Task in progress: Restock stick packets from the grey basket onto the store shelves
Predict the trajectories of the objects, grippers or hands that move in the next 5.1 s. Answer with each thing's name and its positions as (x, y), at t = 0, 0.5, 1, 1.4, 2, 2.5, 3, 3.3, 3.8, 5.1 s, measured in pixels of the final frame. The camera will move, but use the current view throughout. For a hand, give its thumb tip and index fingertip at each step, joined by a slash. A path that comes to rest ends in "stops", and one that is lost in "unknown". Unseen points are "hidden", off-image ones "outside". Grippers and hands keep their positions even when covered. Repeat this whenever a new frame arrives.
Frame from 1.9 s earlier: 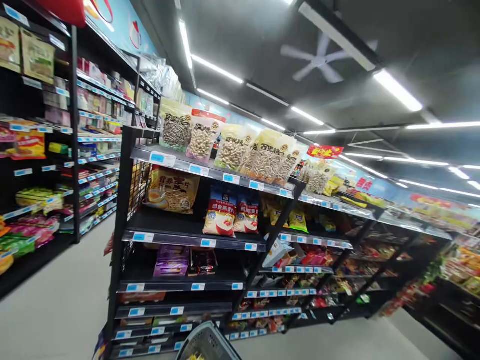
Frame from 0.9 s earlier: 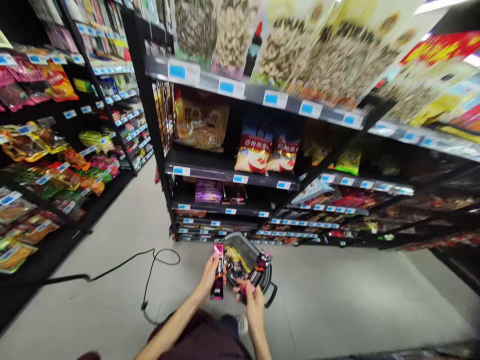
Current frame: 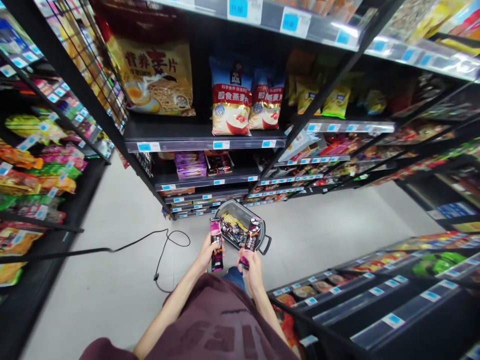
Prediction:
black and magenta stick packet: (216, 245) (220, 243) (233, 256) (232, 269) (229, 270) (220, 279) (213, 245) (226, 248) (223, 254) (227, 246)
black and magenta stick packet: (250, 243) (257, 250) (244, 262) (244, 264) (246, 251) (246, 270) (241, 254) (232, 244) (234, 254) (237, 249)
left hand: (222, 245)/(220, 235) (225, 244)/(221, 231) (237, 257)/(238, 242) (241, 260)/(243, 249) (239, 259)/(242, 265) (239, 281)/(239, 270) (219, 246)/(219, 235) (232, 250)/(230, 239) (227, 251)/(224, 242) (231, 264)/(228, 239)
right hand: (245, 249)/(242, 248) (271, 243)/(270, 249) (253, 245)/(256, 255) (255, 247)/(253, 253) (259, 249)/(248, 256) (243, 273)/(242, 261) (253, 258)/(252, 259) (234, 258)/(237, 258) (230, 259)/(230, 255) (226, 266)/(235, 245)

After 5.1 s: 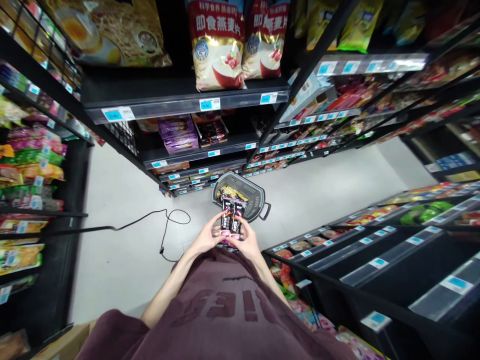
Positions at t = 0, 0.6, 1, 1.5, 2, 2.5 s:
black and magenta stick packet: (226, 219) (225, 220) (222, 219) (224, 225) (217, 219) (214, 218)
black and magenta stick packet: (236, 221) (236, 221) (248, 221) (236, 222) (251, 225) (252, 224)
left hand: (230, 236)/(226, 212) (230, 236)/(226, 213) (222, 224)/(218, 208) (232, 230)/(227, 225) (219, 224)/(213, 212) (216, 223)/(210, 206)
right hand: (226, 238)/(234, 217) (227, 236)/(241, 211) (245, 224)/(255, 218) (235, 223)/(236, 219) (251, 222)/(254, 221) (251, 222)/(255, 221)

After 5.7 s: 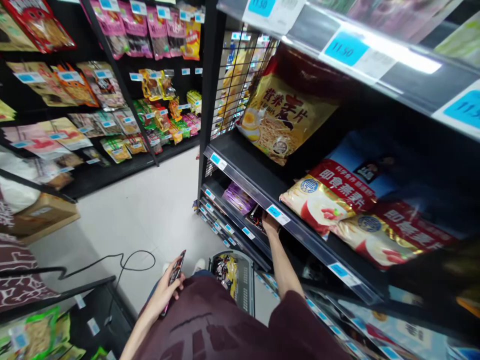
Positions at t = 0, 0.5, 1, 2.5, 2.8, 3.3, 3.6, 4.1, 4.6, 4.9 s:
black and magenta stick packet: (174, 277) (179, 267) (205, 251) (203, 251) (202, 244) (205, 248) (237, 237) (262, 221) (238, 245) (221, 260)
left hand: (183, 276)/(180, 258) (193, 270)/(190, 251) (215, 268)/(213, 244) (201, 249)/(207, 242) (192, 247)/(201, 243) (206, 259)/(210, 252) (209, 264)/(212, 256) (199, 265)/(202, 260) (196, 265)/(200, 260) (199, 268)/(202, 266)

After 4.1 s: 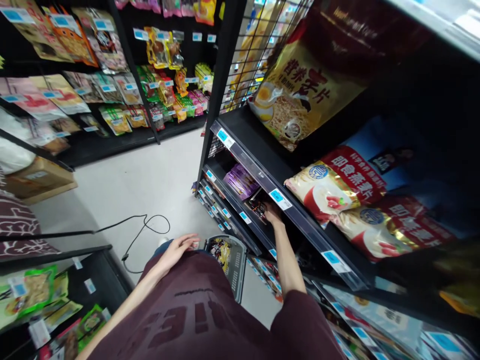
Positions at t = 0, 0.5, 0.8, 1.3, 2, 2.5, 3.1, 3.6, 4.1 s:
black and magenta stick packet: (259, 208) (232, 228) (215, 241) (215, 241) (217, 242) (217, 240) (221, 227) (242, 214) (258, 205)
left hand: (194, 239)/(198, 235) (191, 238)/(195, 235) (194, 242)/(197, 241) (186, 264)/(189, 268) (194, 265)/(196, 267) (215, 241)/(218, 238) (221, 233)/(218, 230) (194, 239)/(194, 239) (192, 241)/(192, 240)
right hand: (261, 207)/(263, 204) (248, 219)/(250, 215) (235, 235)/(237, 233) (218, 234)/(220, 233) (218, 244)/(220, 245) (221, 234)/(219, 231) (230, 234)/(229, 223) unknown

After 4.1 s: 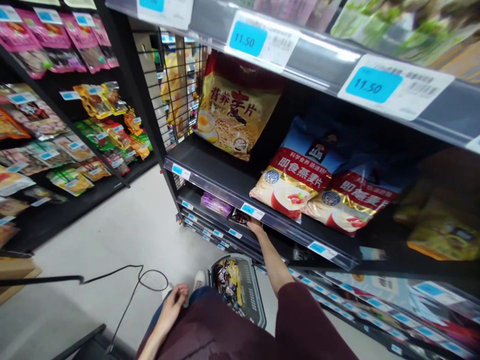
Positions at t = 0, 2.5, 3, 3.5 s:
left hand: (187, 290)/(188, 288) (234, 353)/(237, 353) (218, 304)/(221, 305) (226, 300)/(227, 296)
right hand: (243, 216)/(244, 211) outside (205, 355)/outside unknown

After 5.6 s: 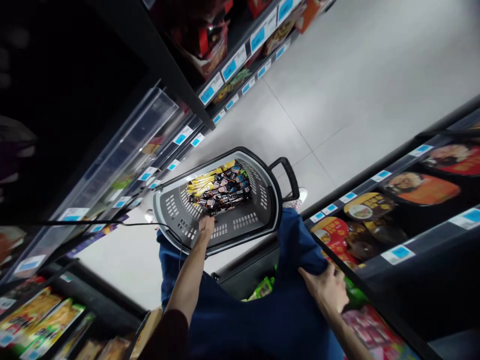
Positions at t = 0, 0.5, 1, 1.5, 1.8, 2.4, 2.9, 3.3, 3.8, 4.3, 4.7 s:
black and magenta stick packet: hidden hidden (208, 217) (217, 212) (225, 206) (214, 214) (235, 357) outside hidden hidden hidden
black and magenta stick packet: hidden hidden hidden hidden hidden (209, 210) outside outside hidden hidden hidden
right hand: (303, 263)/(327, 260) (304, 264)/(328, 261) (301, 265)/(325, 262) (306, 265)/(329, 261) (315, 261)/(339, 257) (303, 264)/(325, 259) outside/(253, 341) unknown

